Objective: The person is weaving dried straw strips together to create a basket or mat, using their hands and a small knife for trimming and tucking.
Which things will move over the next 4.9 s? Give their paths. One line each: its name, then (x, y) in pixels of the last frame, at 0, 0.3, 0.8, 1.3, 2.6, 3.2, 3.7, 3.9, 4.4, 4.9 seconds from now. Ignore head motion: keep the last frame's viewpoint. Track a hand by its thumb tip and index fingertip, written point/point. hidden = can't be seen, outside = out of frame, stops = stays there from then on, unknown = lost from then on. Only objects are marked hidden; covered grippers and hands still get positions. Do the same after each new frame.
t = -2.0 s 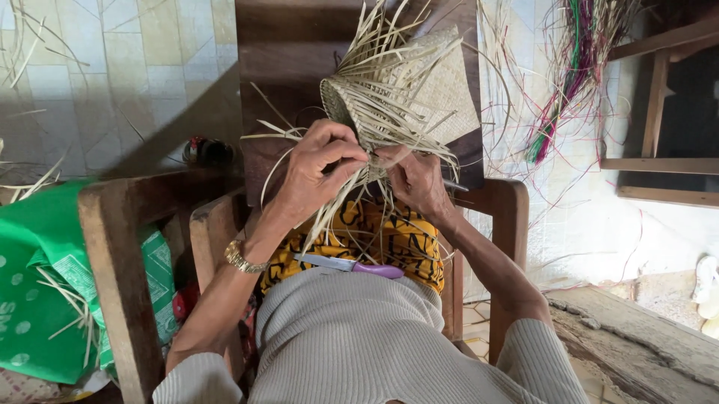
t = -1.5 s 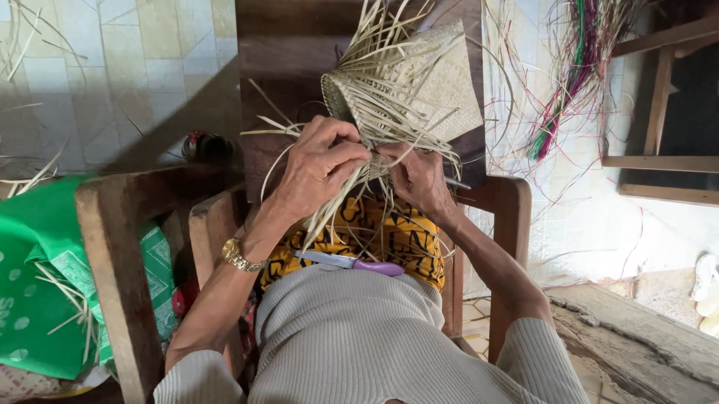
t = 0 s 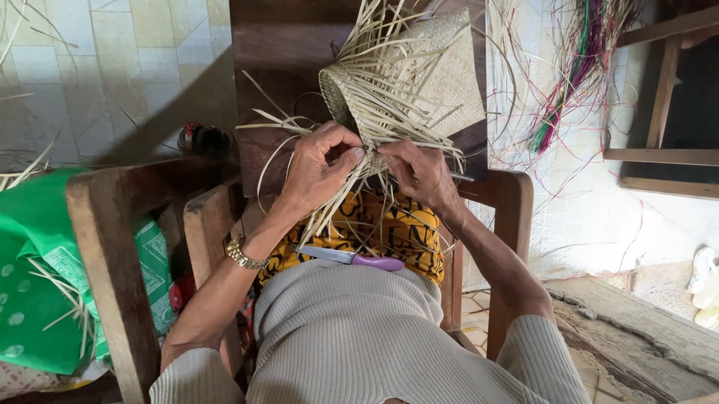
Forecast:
woven straw basket: (401, 84) (401, 84) (401, 84) (402, 83) (406, 104) (413, 110) (406, 102) stops
thin metal weaving tool: (460, 176) (460, 177) (461, 177) (463, 178) (481, 211) (496, 220) (540, 248) (540, 248) (503, 211) (498, 212)
left hand: (360, 147)/(363, 148) (361, 144)/(361, 146) (364, 148)/(362, 149) (363, 146)/(361, 148) (379, 169)/(355, 183) (387, 175)/(370, 195) (383, 160)/(373, 176) stops
right hand: (388, 157)/(379, 150) (388, 156)/(379, 151) (388, 159)/(378, 152) (390, 160)/(379, 155) (410, 185)/(387, 177) (431, 189)/(399, 175) (486, 201)/(453, 184) (498, 198)/(473, 187) (432, 179)/(401, 166) (427, 180)/(397, 163)

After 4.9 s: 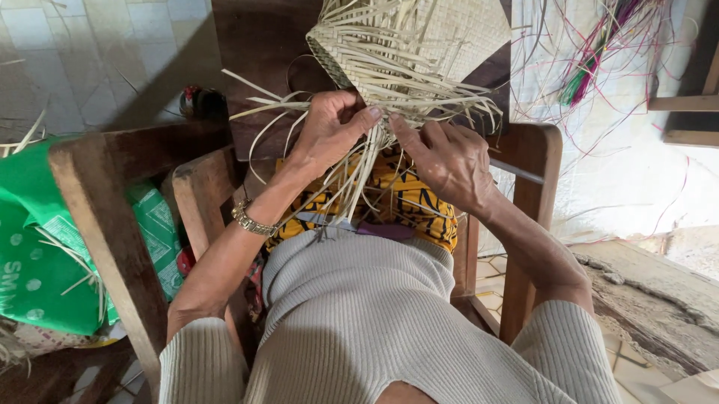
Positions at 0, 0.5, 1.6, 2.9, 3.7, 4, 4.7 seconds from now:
thin metal weaving tool: (512, 169) (503, 155) (503, 152) (487, 134) stops
left hand: (380, 110)/(370, 129) (375, 108)/(366, 124) (371, 106)/(363, 118) (372, 111)/(358, 101) (369, 112)/(367, 117) (372, 109)/(372, 113) (373, 106)/(370, 109)
right hand: (431, 135)/(395, 116) (416, 123)/(394, 112) (421, 123)/(381, 105) (409, 109)/(390, 104) stops

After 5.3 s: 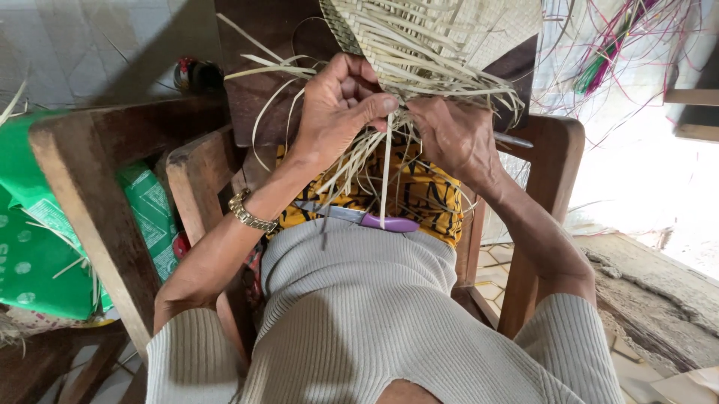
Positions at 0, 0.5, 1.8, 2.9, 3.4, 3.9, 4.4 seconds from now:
woven straw basket: (427, 37) (423, 42) (431, 41) (431, 48) (431, 49) (416, 57) (407, 76)
thin metal weaving tool: (510, 139) (520, 144) (508, 150) (459, 131) (505, 135) (481, 131) (460, 141)
left hand: (395, 100)/(376, 89) (398, 112)/(369, 122) (399, 96)/(387, 99) (409, 111)/(402, 115) (401, 99)/(391, 108) (422, 135)/(436, 105) (388, 127)/(401, 117)
right hand: (426, 108)/(417, 106) (438, 111)/(411, 107) (431, 104)/(425, 90) (452, 117)/(454, 121) (494, 127)/(499, 135) (457, 117)/(454, 118) (437, 129)/(447, 136)

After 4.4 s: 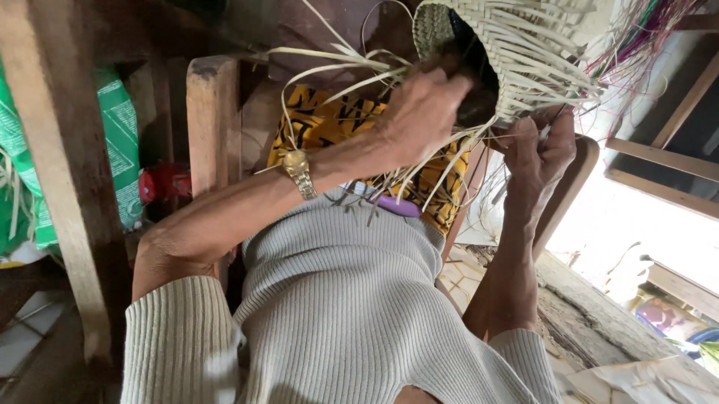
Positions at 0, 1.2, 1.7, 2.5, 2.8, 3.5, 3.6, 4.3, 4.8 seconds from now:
woven straw basket: (494, 54) (520, 69) (520, 65) (528, 63) (518, 65) (507, 63) (503, 62) (500, 68) (503, 73)
purple-handled knife: (377, 199) (371, 196) (374, 188) (479, 218) (501, 215) (482, 187) (483, 186) (483, 153) (469, 149)
thin metal weaving tool: (544, 134) (464, 226) (460, 203) (521, 267) (529, 260) (506, 224) (506, 226) hidden hidden
left hand: (442, 104)/(461, 97) (474, 64)/(480, 53) (466, 59)/(469, 61) (471, 63)/(454, 60) (502, 109)/(480, 114) (505, 91)/(485, 96) (506, 92)/(489, 96) (493, 95)/(491, 93) (482, 94)/(477, 96)
right hand: (524, 116)/(527, 126) (384, 209)/(393, 198) (387, 208)/(393, 200) (476, 235)/(473, 250) (497, 246)/(486, 245) (482, 204)/(461, 203) (482, 203)/(462, 203) (480, 163)/(467, 162) (470, 154)/(457, 148)

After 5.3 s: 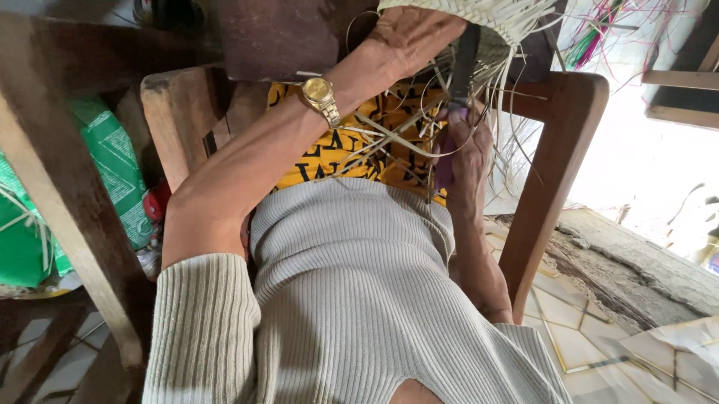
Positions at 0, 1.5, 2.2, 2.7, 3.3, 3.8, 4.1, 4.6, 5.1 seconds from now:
woven straw basket: (483, 17) hidden (472, 28) (472, 28) (472, 28) (472, 28) (473, 7) (451, 18) (451, 22)
purple-handled knife: (457, 103) (431, 92) (392, 196) (396, 184) (416, 177) (439, 157) (461, 131) (444, 113) (433, 105)
right hand: (455, 114)/(437, 120) (427, 98)/(422, 112) (398, 205)/(403, 211) (404, 205)/(407, 200) (414, 198)/(421, 204) (432, 178)/(436, 193) (454, 142)/(451, 155) (436, 116)/(434, 137) (425, 105)/(423, 127)

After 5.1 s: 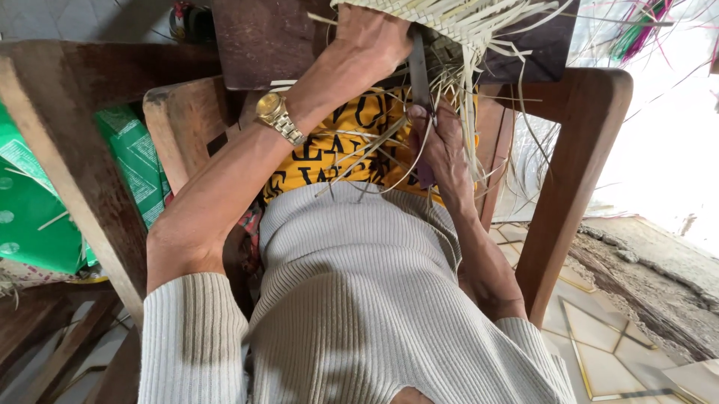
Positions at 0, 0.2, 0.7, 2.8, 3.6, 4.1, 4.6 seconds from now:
woven straw basket: (444, 17) (443, 19) (445, 24) hidden hidden (453, 50) (453, 49)
purple-handled knife: (421, 103) (417, 97) (416, 95) (445, 128) (444, 120) (434, 123) (433, 125)
left hand: (398, 34)/(393, 34) (400, 37)/(393, 17) (388, 40)/(392, 24) unknown
right hand: (411, 104)/(413, 126) (410, 99)/(409, 118) (410, 97)/(404, 112) (436, 140)/(431, 171) (443, 134)/(458, 115) (444, 163)/(442, 141) (446, 157)/(445, 146)

